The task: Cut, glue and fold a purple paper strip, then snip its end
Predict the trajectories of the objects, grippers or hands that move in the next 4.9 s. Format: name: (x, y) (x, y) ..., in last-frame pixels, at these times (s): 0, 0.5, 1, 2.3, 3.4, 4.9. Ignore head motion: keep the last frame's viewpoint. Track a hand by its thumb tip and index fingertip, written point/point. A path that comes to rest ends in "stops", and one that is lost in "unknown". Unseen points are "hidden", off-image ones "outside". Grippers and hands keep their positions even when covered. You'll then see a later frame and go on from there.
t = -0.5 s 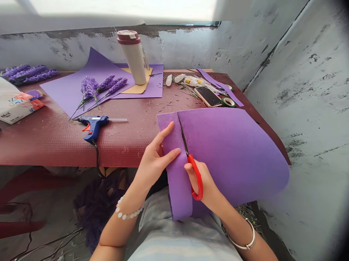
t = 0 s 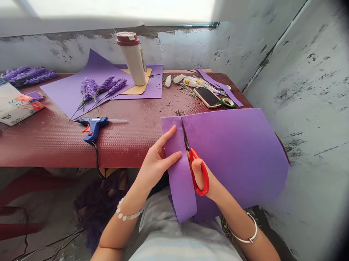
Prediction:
red and yellow handled scissors: (190, 151) (188, 151) (185, 151) (186, 142) (201, 128) (203, 95)
large purple paper sheet: (234, 159) (236, 154) (234, 152) (234, 157) (235, 167) (187, 56)
purple paper strip: (179, 168) (174, 165) (171, 162) (164, 146) (171, 150) (153, 152)
left hand: (183, 152)/(176, 126) (176, 140)/(166, 118) (172, 133)/(164, 112) (170, 141)/(166, 121) (191, 129)/(187, 127) (184, 83)/(178, 88)
right hand: (194, 158)/(186, 170) (195, 158)/(182, 169) (191, 157)/(182, 171) (197, 138)/(180, 159) (218, 120)/(198, 146) (201, 107)/(205, 111)

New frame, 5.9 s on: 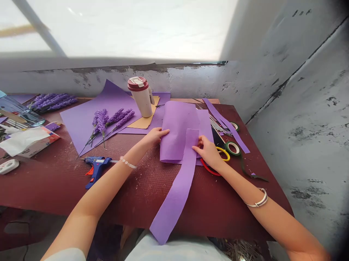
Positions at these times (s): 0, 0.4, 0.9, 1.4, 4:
red and yellow handled scissors: (214, 157) (214, 157) (214, 157) (214, 157) (205, 156)
large purple paper sheet: (181, 130) (157, 98) (181, 96) (198, 112) (150, 113)
white travel cup with maroon lid: (141, 96) (141, 96) (141, 96) hidden (134, 100)
left hand: (172, 130)/(170, 131) (148, 106)/(145, 100) (174, 114)/(174, 112) unknown
right hand: (192, 147)/(196, 143) (203, 142)/(205, 135) (196, 122)/(203, 118) (204, 127)/(208, 120) (210, 158)/(210, 153)

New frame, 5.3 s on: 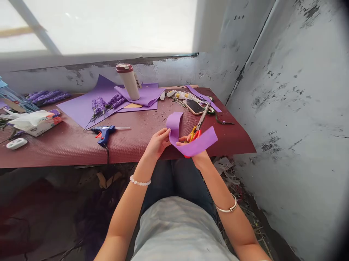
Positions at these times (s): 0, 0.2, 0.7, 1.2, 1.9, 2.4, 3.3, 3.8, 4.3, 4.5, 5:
red and yellow handled scissors: (197, 129) (195, 132) (192, 133) (198, 159) (208, 159) (208, 163) (198, 171) (192, 175) stops
purple paper strip: (182, 145) (172, 148) (170, 157) (169, 139) (178, 147) (181, 174) (177, 161) (180, 169) stops
left hand: (174, 129)/(171, 132) (170, 129)/(173, 132) (170, 164)/(171, 152) (172, 153)/(165, 133) (167, 158)/(179, 153) (182, 154)/(180, 165) (182, 160)/(174, 138) (185, 169)/(178, 146) stops
right hand: (177, 138)/(183, 140) (171, 148)/(186, 144) (171, 149)/(184, 145) (192, 167)/(190, 167) (185, 171)/(193, 168) (188, 172)/(195, 169) unknown

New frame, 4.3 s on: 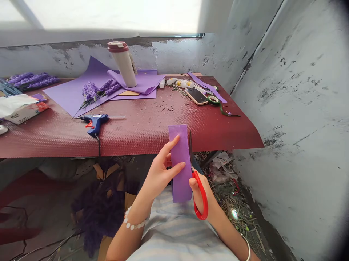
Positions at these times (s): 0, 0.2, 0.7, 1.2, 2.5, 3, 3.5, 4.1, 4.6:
red and yellow handled scissors: (194, 171) (193, 171) (193, 170) (192, 170) (194, 165) hidden hidden (190, 177) (207, 163)
purple paper strip: (181, 163) (180, 164) (181, 164) (181, 165) (178, 172) (177, 172) (178, 174) (178, 175) (181, 166)
left hand: (186, 163)/(179, 138) (186, 163)/(180, 137) (186, 163)/(180, 138) (186, 163)/(180, 138) (184, 160)/(177, 131) (184, 161)/(175, 131) (185, 163)/(177, 133) (185, 163)/(178, 133) (180, 156)/(168, 129)
right hand: (186, 179)/(184, 183) (186, 176)/(186, 183) (188, 175)/(185, 184) (187, 174)/(188, 185) (193, 183)/(183, 176) unknown

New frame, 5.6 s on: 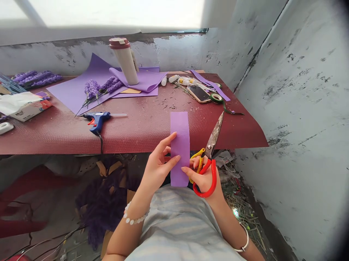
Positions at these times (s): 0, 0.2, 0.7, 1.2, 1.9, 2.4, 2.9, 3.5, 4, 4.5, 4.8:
red and yellow handled scissors: (208, 155) (206, 156) (230, 131) (210, 140) (223, 136) (213, 149) (214, 142) (216, 134) (219, 117) (207, 144) (200, 156)
purple paper strip: (180, 149) (179, 148) (179, 168) (182, 151) (184, 146) (182, 171) (192, 199) (188, 185) (182, 156) stops
left hand: (181, 156)/(175, 134) (180, 155)/(169, 129) (187, 171)/(189, 170) (167, 138)/(163, 137) (181, 156)/(184, 143) (182, 148)/(182, 136) (181, 162)/(190, 145) (178, 150)/(189, 158) (186, 152)/(188, 134) (188, 148)/(179, 115) (188, 151)/(172, 111)
right hand: (181, 167)/(196, 169) (181, 167)/(195, 169) (197, 142)/(209, 148) (186, 148)/(200, 155) (195, 139)/(204, 147) (184, 160)/(199, 164) unknown

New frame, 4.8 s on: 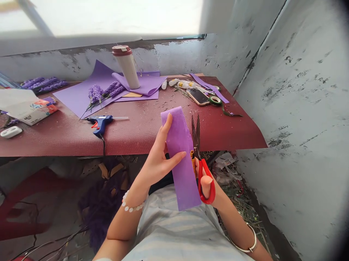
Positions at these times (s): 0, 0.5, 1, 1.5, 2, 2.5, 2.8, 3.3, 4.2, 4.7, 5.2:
red and yellow handled scissors: (198, 157) (195, 163) (204, 149) (195, 161) (193, 170) (193, 170) (193, 170) (195, 170) (197, 168) (202, 157) (195, 166)
purple paper strip: (181, 156) (177, 145) (179, 148) (173, 154) (179, 160) (179, 161) (179, 158) (180, 158) (180, 160) (183, 150) (177, 145)
left hand: (186, 152)/(170, 114) (183, 141)/(169, 103) (186, 147)/(173, 112) (176, 140)/(167, 112) (182, 148)/(171, 118) (182, 150)/(171, 119) (184, 151)/(173, 121) (185, 152)/(173, 122) (183, 151)/(171, 122) (186, 154)/(185, 133) (184, 153)/(173, 124)
right hand: (205, 178)/(187, 167) (199, 178)/(187, 182) (189, 160)/(189, 161) (177, 174)/(184, 172) (195, 187)/(179, 176) (194, 187)/(188, 183) (193, 186)/(187, 183) (193, 185)/(185, 182) (190, 175)/(192, 184) (183, 165)/(190, 169) (203, 188)/(178, 177)

